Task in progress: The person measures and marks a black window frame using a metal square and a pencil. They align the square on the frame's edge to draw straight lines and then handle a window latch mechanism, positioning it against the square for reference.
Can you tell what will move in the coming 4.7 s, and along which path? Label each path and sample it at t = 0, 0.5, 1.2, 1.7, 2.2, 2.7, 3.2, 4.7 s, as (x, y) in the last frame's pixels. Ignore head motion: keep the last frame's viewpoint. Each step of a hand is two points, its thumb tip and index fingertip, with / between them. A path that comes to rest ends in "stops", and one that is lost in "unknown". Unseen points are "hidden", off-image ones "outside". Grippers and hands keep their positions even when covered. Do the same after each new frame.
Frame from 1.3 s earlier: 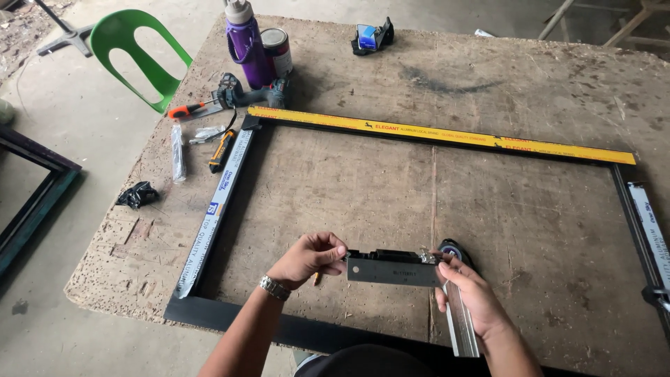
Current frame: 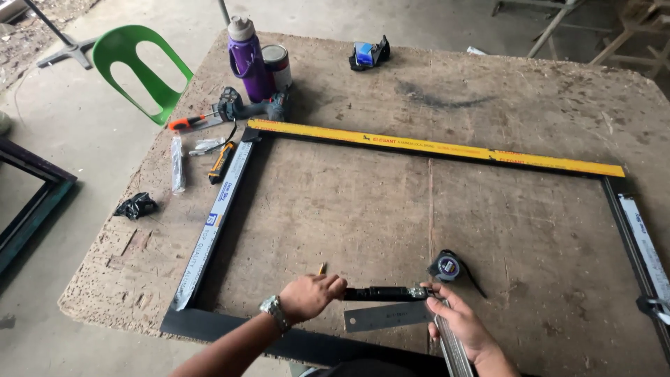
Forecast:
metal try square: (427, 313) (427, 314) (426, 313) (427, 308) (426, 299) (431, 300) (433, 300) (436, 313)
black window latch mechanism: (388, 293) (391, 295) (390, 296) (394, 283) (393, 275) (399, 276) (400, 277) (399, 286)
left hand: (327, 296)/(341, 289) (345, 292)/(347, 293) (347, 299)/(340, 298) (341, 269)/(345, 260) (341, 269)/(346, 268) (346, 272)/(349, 268) (347, 269)/(350, 268) (339, 279)/(343, 275)
right hand: (429, 300)/(420, 286) (433, 304)/(426, 289) (433, 303)/(426, 288) (438, 300)/(430, 285) (442, 293)/(429, 275) (446, 293)/(433, 277) (452, 293)/(440, 281) (452, 308)/(436, 289)

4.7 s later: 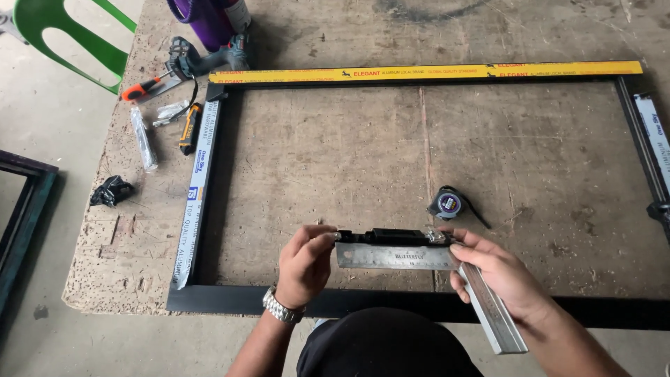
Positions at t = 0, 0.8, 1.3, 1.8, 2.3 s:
metal try square: (438, 259) (436, 269) (440, 272) (445, 272) (440, 269)
black window latch mechanism: (396, 237) (381, 243) (385, 246) stops
left hand: (329, 239)/(332, 235) (325, 255)/(314, 249) (310, 252)/(319, 252) (320, 246)/(311, 242) (323, 242)/(321, 247)
right hand: (454, 249)/(436, 232) (465, 263)/(433, 239) stops

